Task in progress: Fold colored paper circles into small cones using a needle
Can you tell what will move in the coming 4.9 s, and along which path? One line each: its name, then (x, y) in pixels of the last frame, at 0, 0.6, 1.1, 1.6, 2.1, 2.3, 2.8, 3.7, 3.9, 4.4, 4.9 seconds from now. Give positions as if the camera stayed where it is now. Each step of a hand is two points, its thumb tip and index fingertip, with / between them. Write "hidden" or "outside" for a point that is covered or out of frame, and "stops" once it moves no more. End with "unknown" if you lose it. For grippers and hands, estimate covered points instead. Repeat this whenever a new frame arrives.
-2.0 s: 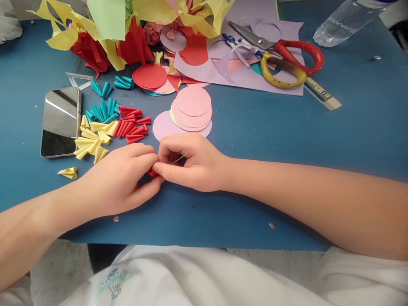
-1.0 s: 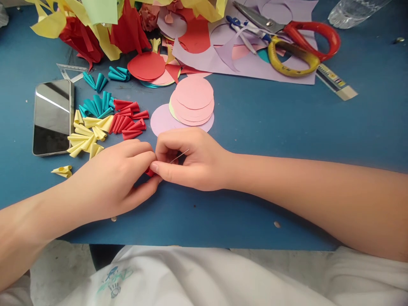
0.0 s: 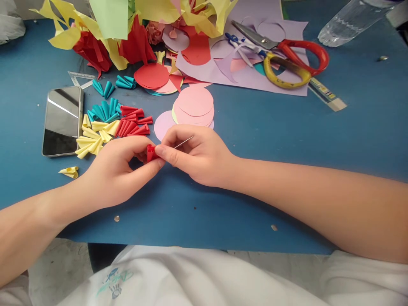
red paper cone: (151, 153) (153, 149) (152, 150) (150, 149) (152, 146) (151, 147) (152, 144) (152, 147) (154, 146) (152, 150) (152, 156)
thin metal needle: (180, 144) (176, 143) (177, 142) (178, 141) (181, 138) (180, 139) (177, 134) (173, 137) (174, 138) (173, 140) (170, 145)
left hand: (160, 158)/(146, 171) (161, 156)/(145, 164) (159, 157)/(141, 161) (156, 155)/(137, 166) (159, 152)/(145, 163) (157, 152)/(147, 164) (160, 153)/(148, 165) (160, 157)/(150, 168) (162, 157)/(151, 167) (157, 160)/(145, 172) (156, 164)/(151, 177)
right hand: (140, 162)/(163, 158) (140, 148)/(163, 153) (139, 153)/(163, 154) (139, 151)/(165, 152) (140, 149)/(164, 151) (140, 156)/(160, 149) (143, 161)/(157, 149) (140, 162)/(159, 153) (140, 162)/(164, 152) (139, 165)/(164, 156) (140, 173)/(162, 166)

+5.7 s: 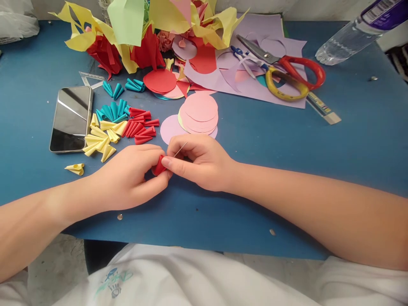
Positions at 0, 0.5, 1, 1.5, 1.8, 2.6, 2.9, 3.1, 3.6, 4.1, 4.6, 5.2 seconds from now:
red paper cone: (159, 167) (160, 169) (161, 175) stops
thin metal needle: (178, 151) (177, 155) (177, 159) (179, 161) stops
left hand: (166, 172)/(152, 179) (163, 170)/(153, 182) (166, 174)/(157, 185) (165, 174)/(157, 185) (166, 174)/(158, 184) (165, 176)/(157, 186) (165, 175)/(158, 185) (165, 175)/(158, 184) (165, 175)/(157, 185) (164, 174)/(158, 185) (163, 178)/(157, 185) (166, 182)/(158, 187)
right hand: (149, 180)/(170, 170) (156, 169)/(173, 172) (159, 171)/(180, 172) stops

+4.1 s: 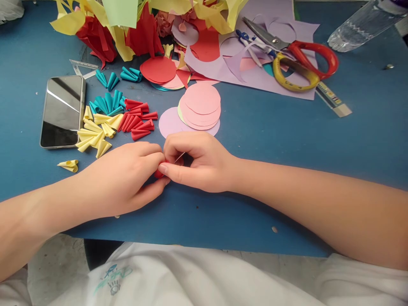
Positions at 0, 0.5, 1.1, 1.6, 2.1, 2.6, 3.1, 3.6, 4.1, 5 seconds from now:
red paper cone: (159, 173) (159, 173) (160, 173) (157, 157) (157, 142) (158, 140) (159, 142) (163, 146) (162, 137) (162, 137)
thin metal needle: (178, 158) (180, 159) (180, 159) (180, 150) (173, 140) (172, 141) (175, 142) (155, 163) (153, 154) (154, 160)
left hand: (163, 171)/(156, 183) (161, 175)/(155, 182) (165, 179)/(156, 185) (165, 163)/(158, 169) (171, 154)/(159, 147) (174, 154)/(155, 142) (180, 164)/(155, 146) (176, 164)/(160, 152) (178, 154)/(160, 146) (187, 147)/(154, 146)
right hand: (157, 167)/(177, 169) (159, 167)/(180, 170) (156, 168)/(178, 169) (153, 159)/(172, 162) (145, 154)/(164, 149) (147, 157)/(164, 149) (148, 153)/(171, 151) (151, 163)/(161, 145) (162, 149)/(159, 136) (168, 141)/(154, 136)

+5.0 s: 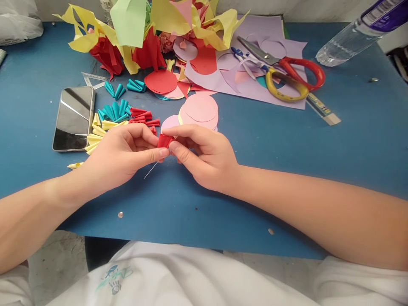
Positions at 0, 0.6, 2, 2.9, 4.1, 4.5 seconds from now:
red paper cone: (164, 142) (165, 145) (168, 144) (166, 141) (170, 151) (171, 150)
thin metal needle: (157, 162) (157, 165) (158, 162) (172, 140) (178, 149) (179, 148)
left hand: (187, 151)/(158, 150) (191, 153)/(156, 156) (182, 156)/(168, 159) (188, 148)/(168, 154) (165, 152)/(162, 169) (167, 154)/(169, 163)
right hand: (170, 145)/(157, 140) (168, 148)/(159, 145) (155, 159)/(169, 150) (166, 145)/(164, 138) (154, 168)/(163, 153) (162, 155)/(166, 156)

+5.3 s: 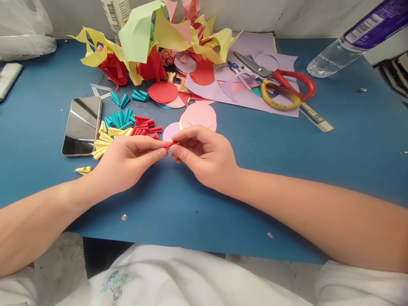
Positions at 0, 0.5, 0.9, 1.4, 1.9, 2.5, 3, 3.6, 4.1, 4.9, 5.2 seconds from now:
red paper cone: (170, 145) (166, 143) (137, 111) (140, 142) hidden hidden hidden (151, 133) stops
thin metal needle: (179, 143) (176, 140) (170, 120) (154, 175) (220, 161) (238, 141) stops
pink paper circle: (201, 116) (201, 116) (201, 116) (201, 116) (201, 116) (197, 115) (198, 119) (188, 172) (192, 161) stops
left hand: (173, 150)/(171, 153) (172, 146)/(167, 148) (128, 114)/(138, 120) (144, 146)/(132, 155) (139, 139)/(131, 147) (157, 144)/(153, 150) (159, 148)/(160, 144) (175, 179)/(178, 186) (171, 179)/(182, 179) (170, 189)/(183, 191) (170, 186)/(182, 191)
right hand: (160, 156)/(171, 144) (179, 129)/(183, 138) (196, 108)/(202, 123) (160, 160)/(174, 162) (210, 144)/(223, 145) (189, 124)/(185, 99) (205, 120)/(197, 129) (193, 180)/(185, 185) (206, 174)/(194, 186) (202, 178)/(197, 190) (202, 177)/(204, 198)

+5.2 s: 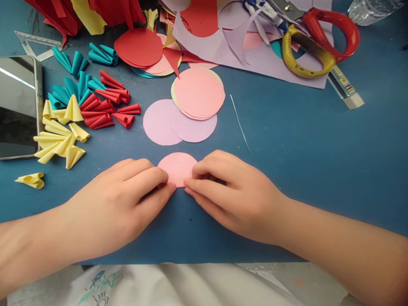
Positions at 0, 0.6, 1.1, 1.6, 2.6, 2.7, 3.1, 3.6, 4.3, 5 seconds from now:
pink paper circle: (177, 170) (177, 170) (180, 171) (178, 176) (182, 181) (183, 183) (179, 183) (177, 182) stops
left hand: (153, 193)/(171, 193) (155, 195)/(168, 191) (162, 201)/(143, 211) (159, 183)/(168, 180) (162, 201)/(161, 207) (160, 196)/(161, 206) (163, 188)/(158, 202) (160, 191)/(162, 195) (152, 193)/(163, 196) (152, 192)/(169, 187)
right hand: (195, 177)/(197, 200) (194, 178)/(191, 195) (201, 197)/(215, 220) (186, 184)/(189, 188) unknown

